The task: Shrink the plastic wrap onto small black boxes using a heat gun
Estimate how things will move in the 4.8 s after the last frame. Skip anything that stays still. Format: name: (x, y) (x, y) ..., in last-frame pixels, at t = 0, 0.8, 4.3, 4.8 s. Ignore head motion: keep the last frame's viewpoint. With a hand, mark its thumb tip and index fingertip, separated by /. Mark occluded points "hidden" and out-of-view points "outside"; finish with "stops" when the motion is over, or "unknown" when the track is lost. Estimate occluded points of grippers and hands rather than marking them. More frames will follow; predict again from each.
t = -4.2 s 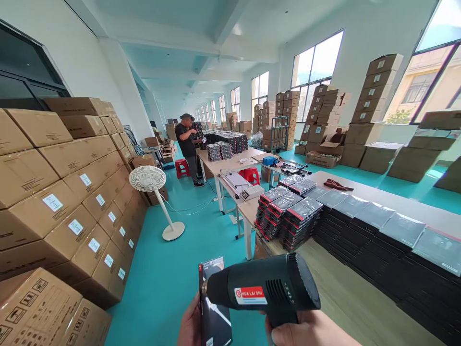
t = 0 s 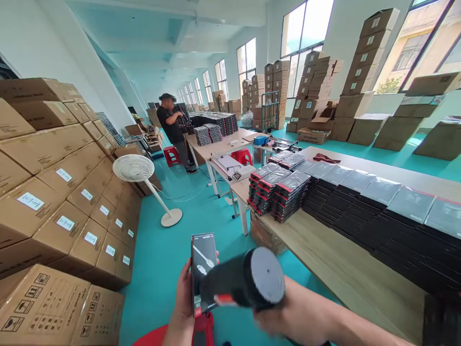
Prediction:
black heat gun with red label: (241, 282) (257, 277) hidden (270, 242)
small black plastic-wrapped cable box: (204, 269) (192, 271) (209, 280) (212, 282)
left hand: (197, 261)/(212, 257) (179, 266)/(183, 269) (202, 268)/(216, 256) (207, 267)/(221, 260)
right hand: (266, 325)/(264, 320) (259, 314)/(255, 309) unknown

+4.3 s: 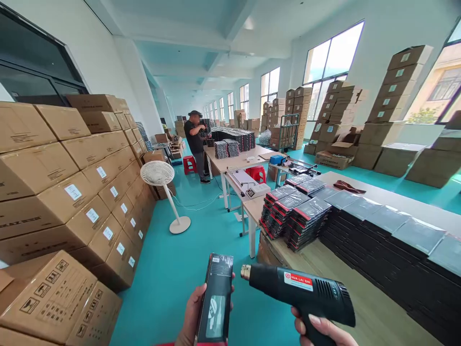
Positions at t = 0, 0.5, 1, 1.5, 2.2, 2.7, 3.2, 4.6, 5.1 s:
black heat gun with red label: hidden (286, 270) (253, 297) (267, 241) (266, 295) (259, 287) (245, 303) (287, 301) (270, 268)
small black plastic-wrapped cable box: (216, 299) (218, 301) (215, 290) (214, 292) (199, 291) (191, 280) (188, 287) (196, 291) (211, 280)
left hand: (211, 284)/(225, 274) (215, 283)/(229, 279) (211, 276)/(224, 276) (203, 276)/(216, 274) (190, 273)/(200, 260) (183, 270)/(194, 264) (177, 281)/(188, 272) (185, 284)/(189, 276) (210, 286)/(215, 278)

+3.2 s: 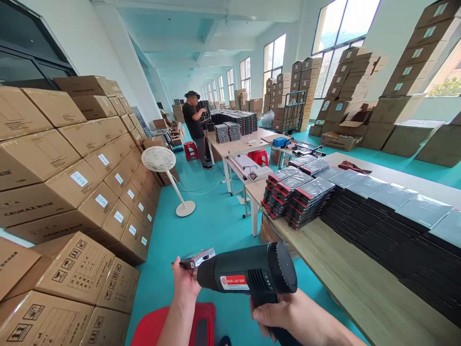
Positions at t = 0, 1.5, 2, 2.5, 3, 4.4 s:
black heat gun with red label: (246, 271) (286, 269) (270, 241) (256, 243) (283, 234) (263, 241)
small black plastic-wrapped cable box: (194, 259) (202, 263) (216, 253) (209, 255) (212, 252) (216, 253)
left hand: (184, 255)/(194, 247) (192, 257)/(195, 250) (215, 258)/(219, 252) (212, 260)/(217, 250) (209, 257)/(212, 249) (209, 259)/(213, 249)
right hand: (254, 303)/(255, 305) (290, 305)/(284, 304) (273, 278)/(268, 269) (267, 283)/(266, 275) (291, 259)/(285, 256) (263, 280)/(264, 273)

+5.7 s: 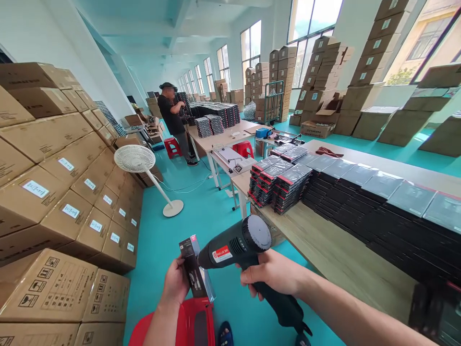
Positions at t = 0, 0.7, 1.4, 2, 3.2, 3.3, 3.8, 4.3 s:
black heat gun with red label: (236, 246) (252, 301) (249, 250) (237, 225) (238, 253) (225, 267) (233, 241) (233, 229)
small black plastic-wrapped cable box: (196, 270) (186, 275) (198, 282) (202, 281) (175, 273) (177, 272) (193, 265) (190, 268)
left hand: (188, 259)/(191, 251) (174, 252)/(189, 246) (189, 261)/(201, 250) (196, 260)/(207, 259) (162, 270)/(170, 260) (164, 269)/(174, 259) (190, 266)/(188, 254) (188, 268)/(185, 258)
right hand: (243, 282)/(242, 272) (282, 344)/(279, 335) (260, 286)/(257, 279) (233, 249)/(232, 246) (242, 286)/(238, 280) (233, 300)/(230, 296) (235, 278)/(233, 271) (236, 252)/(235, 247)

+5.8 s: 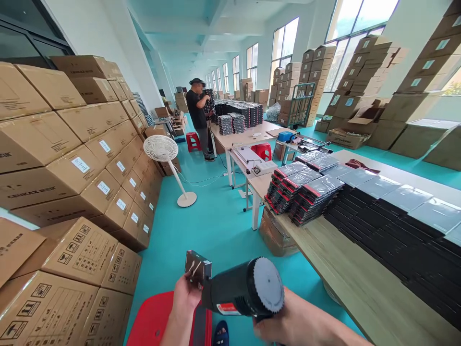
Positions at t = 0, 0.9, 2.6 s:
black heat gun with red label: (243, 291) (255, 297) hidden
small black plastic-wrapped cable box: hidden (192, 286) outside
right hand: (260, 323)/(261, 321) (279, 328)/(275, 321) unknown

